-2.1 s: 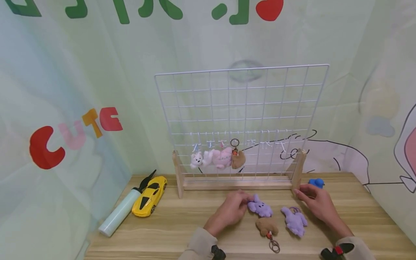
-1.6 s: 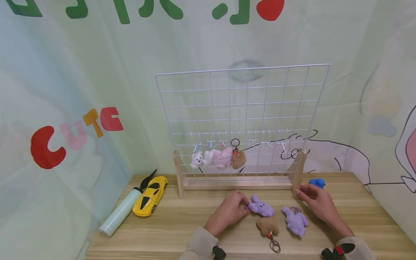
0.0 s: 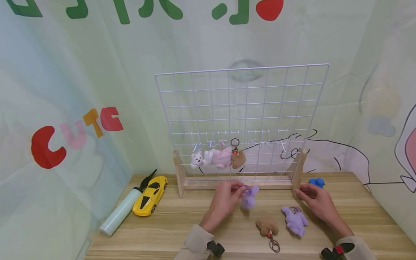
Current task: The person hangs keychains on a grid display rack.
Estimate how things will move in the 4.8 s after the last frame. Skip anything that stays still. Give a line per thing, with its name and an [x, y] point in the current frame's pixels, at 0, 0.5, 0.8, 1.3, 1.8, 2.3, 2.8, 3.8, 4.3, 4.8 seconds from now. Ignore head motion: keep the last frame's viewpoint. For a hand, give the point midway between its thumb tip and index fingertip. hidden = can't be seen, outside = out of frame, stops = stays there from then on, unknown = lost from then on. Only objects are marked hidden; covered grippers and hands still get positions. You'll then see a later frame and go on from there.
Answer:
purple plush bunny keychain: [249, 199] [254, 189] [258, 184] [259, 169] [261, 158] [261, 154] [256, 155] [253, 154] stops
left hand: [237, 187] [240, 179] [240, 173] [241, 159] [243, 151] [244, 147] [242, 145] [241, 154] [257, 198] [268, 238]

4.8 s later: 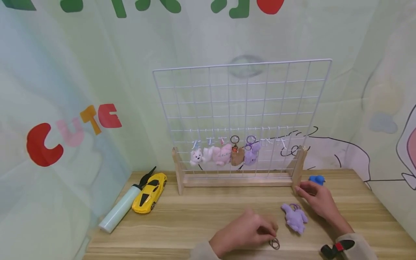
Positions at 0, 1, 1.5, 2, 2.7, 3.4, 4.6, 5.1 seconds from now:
brown plush keychain: [270, 224] [270, 217] [269, 216] [267, 213] [262, 194] [269, 173] [275, 158] [279, 158]
left hand: [267, 236] [259, 234] [256, 223] [245, 202] [247, 177] [255, 161] [259, 148] [262, 148]

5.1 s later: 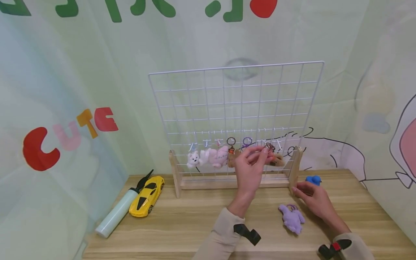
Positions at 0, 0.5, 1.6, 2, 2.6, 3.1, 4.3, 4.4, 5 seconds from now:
brown plush keychain: [275, 159] [273, 158] [262, 157] stops
purple plush bunny keychain: [292, 220] [292, 220] [292, 220] [292, 220] [294, 221] [293, 224] [293, 228] [293, 228] [294, 232]
left hand: [258, 149] [260, 149] [259, 177] [274, 196] [282, 209] [280, 209] [282, 213] [283, 214] [284, 219]

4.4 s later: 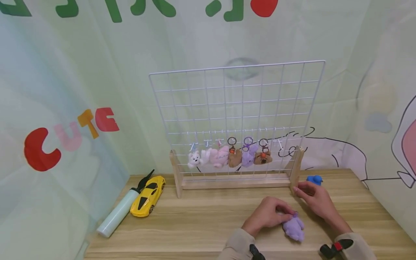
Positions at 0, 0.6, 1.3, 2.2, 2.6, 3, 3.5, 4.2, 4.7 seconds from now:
purple plush bunny keychain: [294, 227] [295, 231] [286, 229] [280, 209] [278, 193] [282, 184] [285, 183] [282, 167] [283, 164]
left hand: [284, 214] [285, 219] [279, 209] [268, 193] [265, 182] [266, 172] [268, 165] [269, 152] [269, 148]

